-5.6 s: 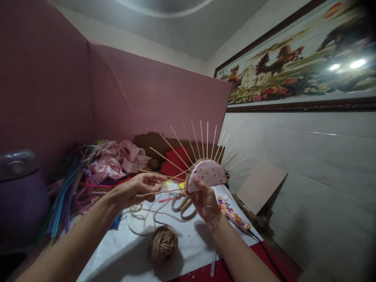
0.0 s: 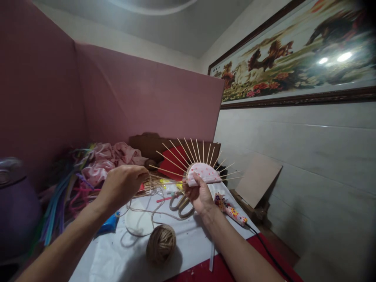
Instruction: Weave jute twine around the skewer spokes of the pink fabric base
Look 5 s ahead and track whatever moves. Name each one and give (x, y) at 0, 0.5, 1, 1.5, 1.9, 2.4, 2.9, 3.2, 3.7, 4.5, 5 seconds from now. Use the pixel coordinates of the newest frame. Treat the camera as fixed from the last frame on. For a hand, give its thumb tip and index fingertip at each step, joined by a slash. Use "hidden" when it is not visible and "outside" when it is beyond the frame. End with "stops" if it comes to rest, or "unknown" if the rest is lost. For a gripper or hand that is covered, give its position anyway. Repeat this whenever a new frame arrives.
pink fabric base with skewer spokes: (202, 173) (194, 174) (187, 177) (190, 175) (189, 176) (189, 177) (187, 177) (186, 178) (189, 177) (181, 179) (178, 183)
jute twine strand: (153, 178) (152, 183) (159, 188) (169, 191) (169, 189) (170, 191) (161, 182) (158, 182) (144, 172) (148, 183) (149, 188)
left hand: (146, 174)/(146, 176) (149, 182)/(149, 186) (160, 185)/(164, 183) (173, 193)/(176, 192) (177, 190)/(173, 195) (176, 190)/(176, 194) (164, 183)/(162, 185) (157, 180)/(156, 183) (139, 173)/(142, 172) (144, 180)/(147, 180) (147, 184)/(149, 185)
right hand: (193, 174)/(190, 177) (188, 176)/(183, 180) (180, 182)/(171, 186) (184, 178)/(172, 182) (183, 179)/(178, 184) (183, 179)/(179, 185) (180, 181)/(174, 185) (179, 183)/(176, 186) (182, 181)/(181, 184) (177, 188)/(173, 192) (172, 194)/(163, 197)

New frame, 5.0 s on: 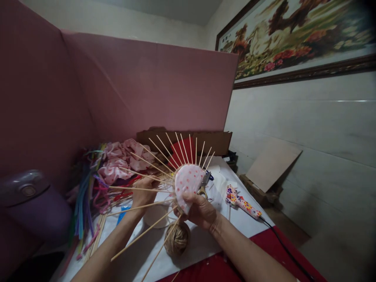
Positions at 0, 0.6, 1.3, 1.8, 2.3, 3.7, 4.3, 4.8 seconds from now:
pink fabric base with skewer spokes: (189, 183) (190, 183) (190, 188) (188, 187) (194, 182) (184, 193) (185, 191) (187, 191)
jute twine strand: (161, 186) (158, 182) (160, 184) (155, 181) (138, 171) (158, 188) stops
left hand: (158, 182)/(161, 183) (152, 181)/(156, 180) (157, 183)/(160, 183) (151, 177)/(154, 177) (134, 167)/(136, 167) (155, 185)/(157, 187) (161, 191)/(160, 191) (159, 191)/(160, 191)
right hand: (184, 195)/(175, 198) (182, 195)/(175, 197) (187, 189)/(178, 192) (182, 196)/(178, 192) (187, 188)/(187, 184) (182, 206)/(171, 201) (183, 207)/(170, 200) (185, 206)/(175, 196)

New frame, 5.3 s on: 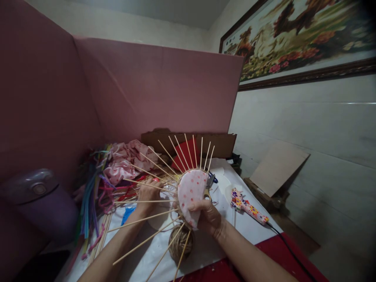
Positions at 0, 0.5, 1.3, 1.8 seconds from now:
jute twine strand: (163, 187) (149, 178) (137, 171) (137, 169)
left hand: (160, 190)/(163, 191) (149, 177)/(151, 175) (134, 169)/(133, 170) (135, 166)/(134, 165)
right hand: (190, 208)/(179, 199) (190, 206)/(179, 195) (191, 203)/(184, 192) (190, 204)/(183, 193)

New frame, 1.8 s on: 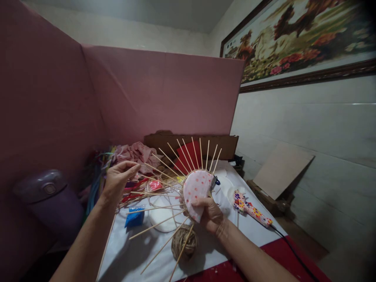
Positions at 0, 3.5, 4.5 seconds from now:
pink fabric base with skewer spokes: (197, 191) (181, 194) (170, 185)
jute twine strand: (141, 170) (200, 192) hidden
left hand: (140, 168)/(138, 166) (177, 179)/(181, 178) (167, 172)/(168, 169)
right hand: (193, 204)/(186, 194) (189, 194)/(185, 186) unknown

